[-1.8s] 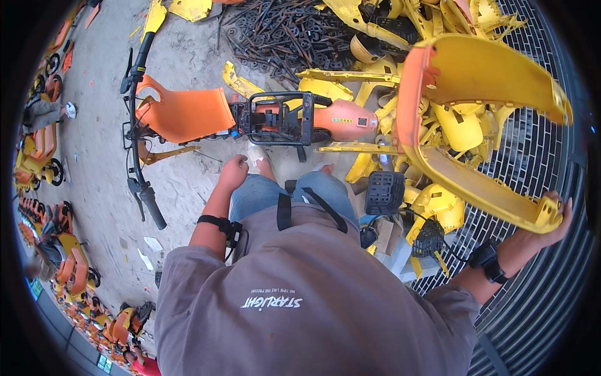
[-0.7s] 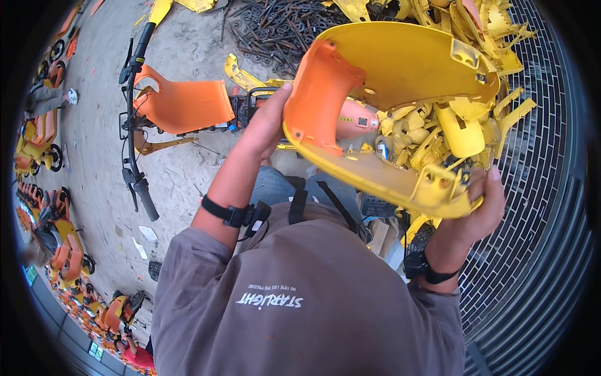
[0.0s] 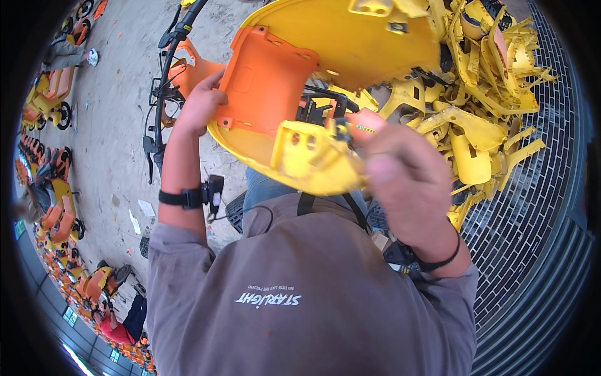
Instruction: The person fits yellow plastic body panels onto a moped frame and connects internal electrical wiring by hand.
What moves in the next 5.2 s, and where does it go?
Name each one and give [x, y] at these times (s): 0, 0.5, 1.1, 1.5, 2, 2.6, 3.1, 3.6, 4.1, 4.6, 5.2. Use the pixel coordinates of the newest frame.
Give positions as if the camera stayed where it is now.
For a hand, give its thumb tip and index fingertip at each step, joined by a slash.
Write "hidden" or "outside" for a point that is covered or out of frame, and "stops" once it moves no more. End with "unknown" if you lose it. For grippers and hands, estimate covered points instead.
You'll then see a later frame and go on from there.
yellow U-shaped body shell with orange end: [310, 89] [237, 114] [195, 151] [190, 142] [193, 132] [195, 134] [206, 120] [221, 107] [270, 89] [259, 128] [275, 130]
black power plug with cable: hidden hidden hidden [296, 122] [314, 104] [371, 117] [369, 109] stops
left hand: [226, 101]/[236, 73] [187, 117]/[194, 95] [168, 131]/[176, 117] [167, 124]/[175, 109] [167, 115]/[174, 95] [172, 118]/[178, 97] [175, 110]/[182, 89] [176, 97]/[186, 77] [211, 62]/[225, 53] [223, 114]/[228, 89] [242, 122]/[245, 98]
right hand: [364, 163]/[370, 171] [240, 179]/[247, 166] [288, 132]/[294, 132] [293, 134]/[297, 133] [306, 120]/[309, 121] [360, 121]/[354, 124] [323, 115]/[329, 118] [298, 66]/[298, 64] [317, 113]/[315, 98] [297, 152]/[301, 144] [314, 165]/[317, 154]

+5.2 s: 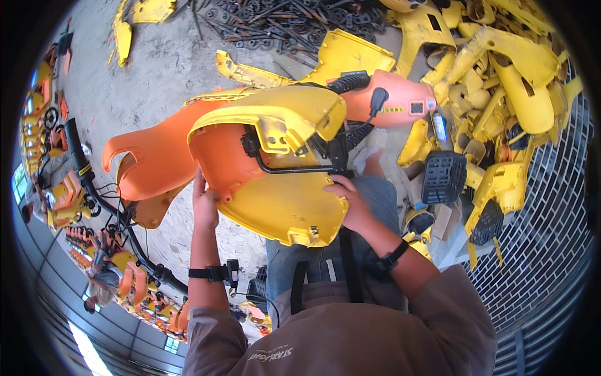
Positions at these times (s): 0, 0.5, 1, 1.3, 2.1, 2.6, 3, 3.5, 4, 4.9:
yellow U-shaped body shell with orange end: [268, 164] [284, 154] [260, 155] [268, 150] [287, 141] [275, 151] [275, 151] [275, 151] [234, 146] [275, 141]
orange leg shield panel: [155, 158] [155, 158] [155, 158] [160, 163] [153, 115] [156, 22] outside [253, 48] stops
left hand: [217, 196]/[206, 160] [229, 177]/[220, 149] [199, 179]/[201, 177] [171, 175]/[160, 179] [169, 159]/[164, 161] [141, 123]/[137, 113] outside [251, 152]/[234, 135] [199, 179]/[203, 168] [204, 157]/[205, 146]
right hand: [328, 205]/[326, 191] [354, 140]/[358, 104] [338, 83]/[321, 65] [351, 82]/[331, 62] [358, 86]/[357, 70] [357, 126]/[366, 92] [407, 190]/[407, 177] [390, 167]/[388, 159] [346, 155]/[339, 145] [324, 190]/[321, 157]

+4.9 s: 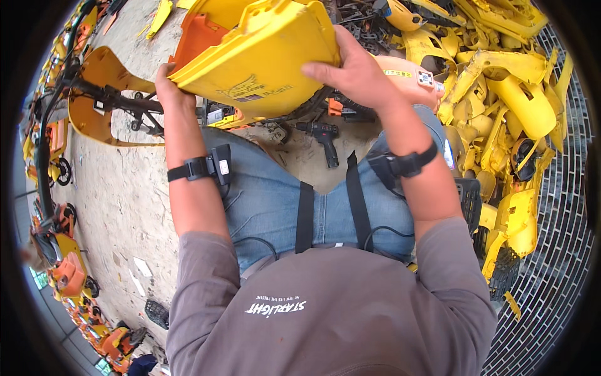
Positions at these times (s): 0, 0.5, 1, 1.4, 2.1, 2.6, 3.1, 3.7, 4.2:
yellow U-shaped body shell with orange end: [254, 58] [255, 44] [260, 49] [267, 50] [264, 52] [294, 54] [283, 50] [289, 50] [287, 55]
left hand: [171, 62]/[179, 60] [180, 83]/[187, 70] [186, 89]/[186, 72] [189, 88]/[190, 66] [190, 93]/[189, 72] [209, 70]/[211, 48] [204, 73]/[207, 51] [209, 61]/[212, 43] [211, 54]/[210, 50]
right hand: [302, 73]/[308, 34] [312, 99]/[331, 79] [365, 2]/outside outside outside [373, 18]/[368, 12] outside [373, 6]/outside [356, 126]/[364, 115]

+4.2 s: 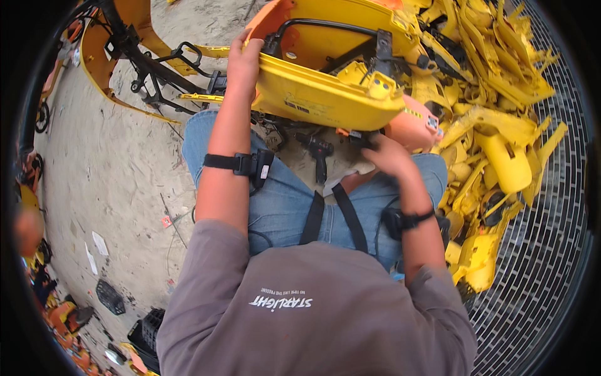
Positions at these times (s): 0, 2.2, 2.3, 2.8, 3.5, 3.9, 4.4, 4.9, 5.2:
yellow U-shaped body shell with orange end: [324, 66] [322, 75] [328, 69] [328, 77] [328, 80] [330, 87] [321, 87] [325, 85] [325, 85]
narrow yellow side trim strip: [202, 98] [202, 98] [202, 98] [220, 96] [225, 114] [224, 125] stops
left hand: [259, 37]/[254, 33] [241, 34]/[233, 35] [170, 51]/[176, 42] [218, 108]/[212, 88] [225, 127]/[225, 121] [234, 134]/[231, 130] [237, 134]/[235, 127] stops
right hand: [367, 151]/[373, 142] [343, 134]/[349, 128] [346, 131]/[351, 125] [359, 142]/[361, 134] [369, 143]/[363, 139] [370, 142]/[364, 143] [363, 144]/[359, 145] stops

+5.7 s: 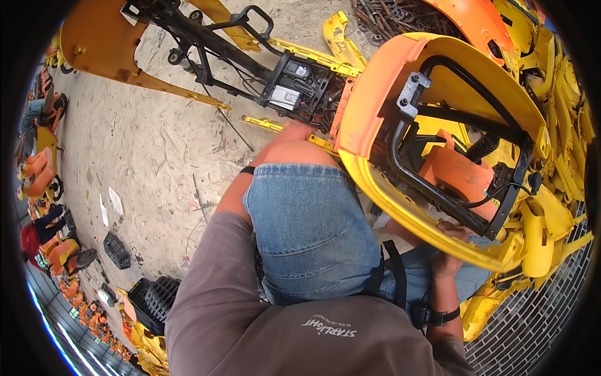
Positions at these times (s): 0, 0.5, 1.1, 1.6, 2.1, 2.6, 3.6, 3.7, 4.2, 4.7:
yellow U-shaped body shell with orange end: [432, 146] [425, 151] [403, 163] [397, 158] [402, 190] [394, 175] [384, 176] [375, 176] [366, 181] [363, 189]
narrow yellow side trim strip: [296, 134] [288, 123] hidden hidden hidden hidden hidden hidden hidden hidden
left hand: [310, 147]/[315, 135] [307, 143]/[310, 130] [292, 145]/[296, 131] [284, 139]/[288, 125] unknown
right hand: [450, 240]/[445, 231] [440, 239]/[435, 231] [426, 241]/[428, 236] [425, 238]/[426, 231] [443, 250]/[430, 241] [428, 247]/[416, 233] [418, 202]/[419, 191] [414, 194]/[417, 183] [404, 176]/[410, 163] [400, 171]/[406, 156]

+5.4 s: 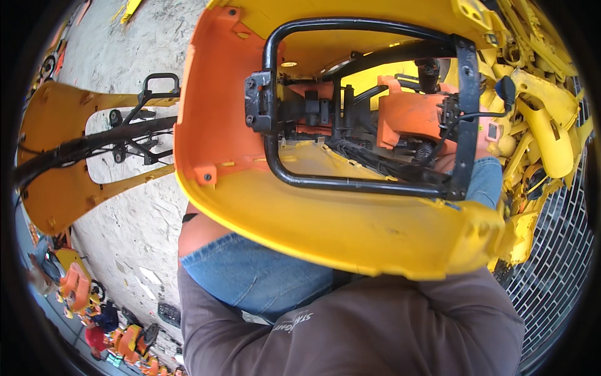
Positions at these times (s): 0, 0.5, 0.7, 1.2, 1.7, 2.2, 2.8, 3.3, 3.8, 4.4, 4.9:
yellow U-shaped body shell with orange end: [329, 150] [326, 107] [326, 107] [314, 113] [278, 94] [321, 67] [314, 65] [289, 75] [238, 82] [276, 90] [277, 60]
right hand: [338, 160]/[338, 135] [389, 279]/[384, 261] [453, 225]/[503, 164] [437, 185]/[454, 125] [391, 143]/[430, 32] [441, 11]/[435, 2] outside outside outside outside outside

